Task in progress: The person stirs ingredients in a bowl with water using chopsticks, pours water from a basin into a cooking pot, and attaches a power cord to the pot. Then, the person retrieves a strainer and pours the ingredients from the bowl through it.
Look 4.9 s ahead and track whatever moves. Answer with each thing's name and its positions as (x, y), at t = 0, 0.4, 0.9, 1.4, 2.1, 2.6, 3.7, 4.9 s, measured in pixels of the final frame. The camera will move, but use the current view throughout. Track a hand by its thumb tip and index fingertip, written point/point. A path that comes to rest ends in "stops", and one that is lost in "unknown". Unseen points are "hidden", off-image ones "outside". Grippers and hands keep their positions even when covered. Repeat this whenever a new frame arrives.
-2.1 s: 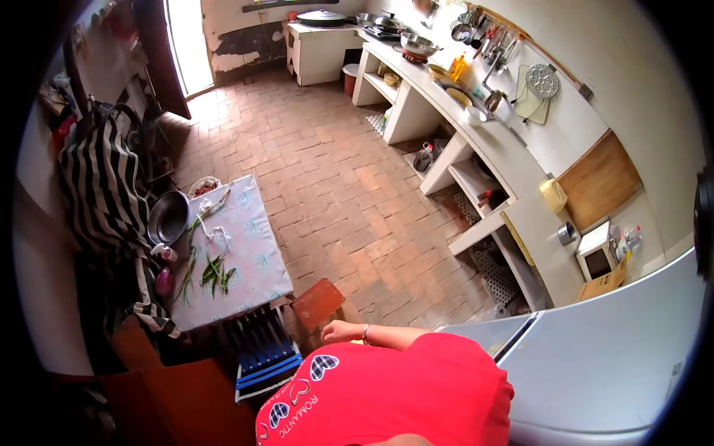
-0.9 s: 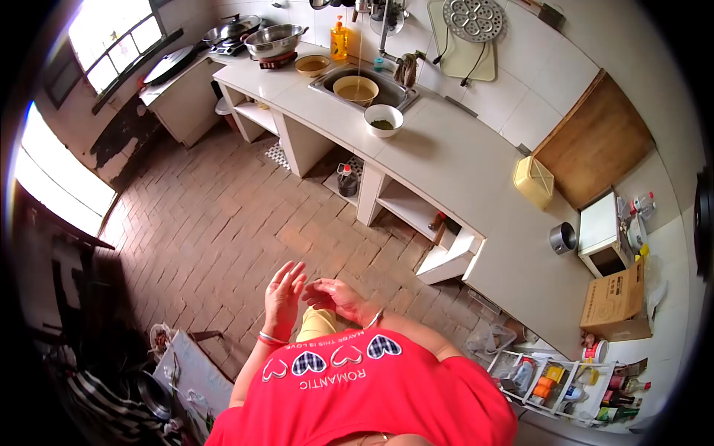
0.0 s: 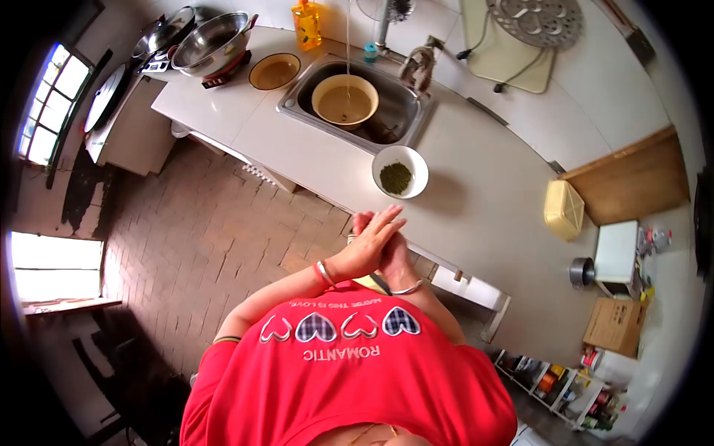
white bowl of green beans: (399, 173) (399, 173) (399, 172) (325, 147) (290, 128) stops
left hand: (385, 241)/(403, 221) (369, 160)/(376, 145) (309, 174)/(318, 175) (241, 192)/(250, 189) (236, 182)/(244, 184) (180, 194)/(187, 197) (117, 146)/(120, 149) (108, 73)/(115, 73)
right hand: (390, 213)/(372, 211) (416, 152)/(403, 151) (409, 189)/(405, 191) (337, 166)/(333, 170) (304, 136)/(301, 140) (258, 158)/(258, 164) outside (115, 44)/(117, 46)

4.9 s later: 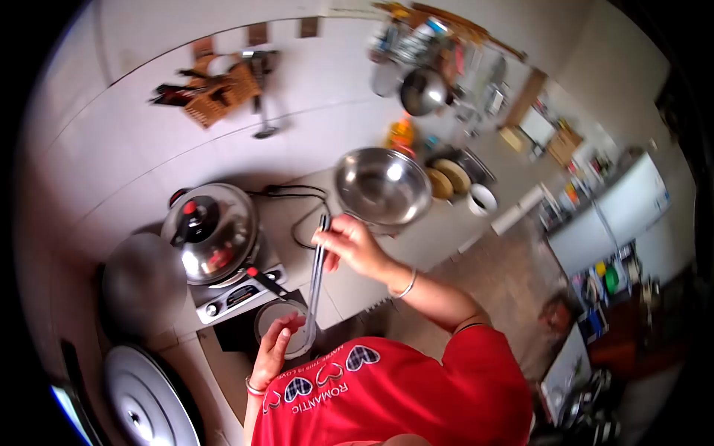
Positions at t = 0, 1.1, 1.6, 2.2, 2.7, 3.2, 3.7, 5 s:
yellow enamel bowl with dark rim: (438, 184) (438, 184) (438, 184) (438, 184) (440, 176) (448, 165) (446, 172) (470, 174)
pair of dark chopsticks: (317, 277) (504, 256) (505, 200) (517, 200) (515, 198) (519, 196) (523, 199) (520, 189)
left hand: (289, 329)/(297, 318) (477, 257)/(481, 259) (477, 194)/(482, 200) (444, 194)/(442, 199) (448, 188)/(445, 188) (452, 170)/(444, 168) (448, 179)/(442, 174) (473, 179)/(468, 179)
right hand: (320, 236)/(318, 241) (514, 245)/(508, 253) (515, 194)/(509, 199) (519, 188)/(517, 194) (512, 187)/(512, 193) (516, 187)/(515, 192) (520, 191)/(520, 196) (527, 182)/(520, 186)

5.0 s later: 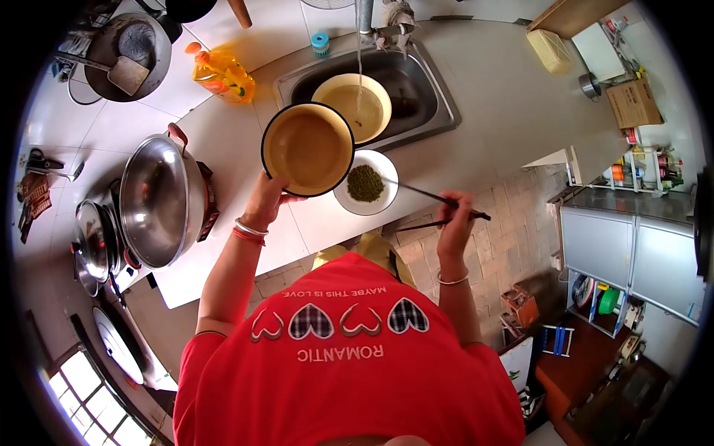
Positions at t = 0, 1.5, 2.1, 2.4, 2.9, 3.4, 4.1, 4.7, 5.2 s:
yellow enamel bowl with dark rim: (308, 149) (320, 160) (324, 164) (325, 164) (325, 162) (330, 162) (312, 154) (255, 165) (258, 145)
pair of dark chopsticks: (437, 209) (410, 193) (416, 199) (414, 204) (401, 197) (413, 190) (408, 189) (406, 185) (386, 209)
left hand: (292, 176)/(299, 164) (304, 183)/(298, 167) (308, 190)/(304, 173) (307, 187)/(301, 171) (307, 191)/(300, 171) (303, 195)/(296, 168) (304, 192)/(296, 173) (254, 188)/(262, 186) (250, 165)/(262, 165)
right hand: (469, 198)/(446, 197) (412, 189)/(409, 188) (413, 197)/(409, 193) (411, 198)/(407, 194) (396, 191)/(390, 190) (416, 183)/(409, 179) (403, 181)/(397, 179) (412, 180)/(406, 179) (384, 200)/(379, 198)

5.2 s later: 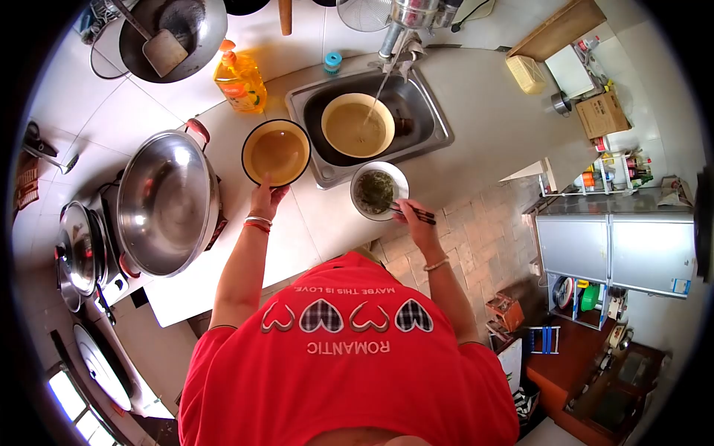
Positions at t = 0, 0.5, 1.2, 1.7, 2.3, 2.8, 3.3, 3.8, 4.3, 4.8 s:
yellow enamel bowl with dark rim: (276, 153) (275, 153) (275, 153) (275, 153) (275, 153) (275, 153) (275, 151) (263, 132) stops
pair of dark chopsticks: (406, 211) (417, 200) (414, 183) (416, 194) (412, 194) (415, 190) (413, 198) (406, 209) (415, 185) (427, 177)
left hand: (267, 171)/(276, 173) (291, 222)/(300, 219) (323, 225)/(327, 221) (333, 221)/(338, 216) (344, 226)/(348, 223) (330, 234)/(335, 232) (278, 178)/(286, 174) (271, 172)/(265, 168) (344, 225)/(351, 222) (376, 215)/(372, 201)
right hand: (405, 203)/(398, 202) (424, 196)/(418, 193) (423, 180)/(416, 179) (417, 188)/(410, 190) (418, 185)/(412, 188) (413, 184)/(406, 183) (414, 194)/(409, 193) (403, 202)/(397, 200) (418, 183)/(411, 182) (425, 173)/(417, 171)

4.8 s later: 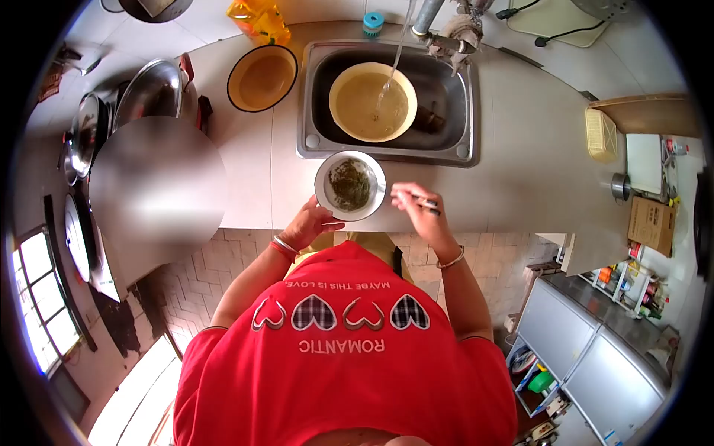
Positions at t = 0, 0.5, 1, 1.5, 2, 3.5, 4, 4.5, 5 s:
pair of dark chopsticks: (406, 197) (406, 208) (475, 200) (464, 183) stops
left hand: (328, 212)/(337, 195) (333, 212)/(343, 189) (302, 216)/(312, 209) (278, 218)/(287, 211) (283, 206)/(293, 199) (328, 202)/(341, 201) (325, 212)/(338, 197) (234, 235)/(244, 231) (257, 242)/(267, 237)
right hand: (401, 194)/(394, 187) (411, 205)/(404, 203) (470, 207)/(474, 199) (454, 199)/(458, 186) (445, 198)/(450, 187) (334, 335)/(335, 331) (358, 310)/(360, 307) (346, 180)/(352, 168) (342, 197)/(345, 176)

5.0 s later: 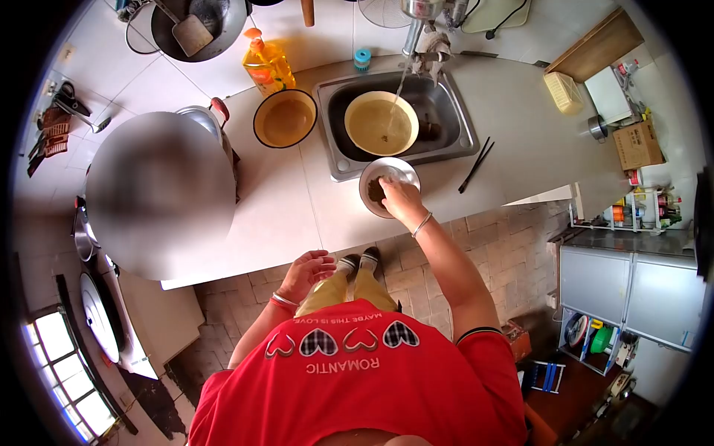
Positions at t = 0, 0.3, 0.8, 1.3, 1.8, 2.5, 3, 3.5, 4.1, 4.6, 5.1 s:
left hand: (320, 259)/(327, 254) (331, 260)/(337, 254) (318, 263)/(324, 256) (257, 248)/(264, 243) (223, 252)/(230, 247) (238, 245)/(243, 240) (269, 225)/(277, 220) (272, 228)/(280, 223) stops
right hand: (386, 201)/(382, 183) (377, 190)/(377, 189) (386, 194)/(380, 182) (377, 195)/(377, 178) (384, 185)/(383, 181) (379, 189)/(379, 170) (384, 188)/(381, 181) (379, 184)/(377, 181) (384, 181)/(385, 178) (380, 189)/(379, 179) (378, 178)/(377, 174)

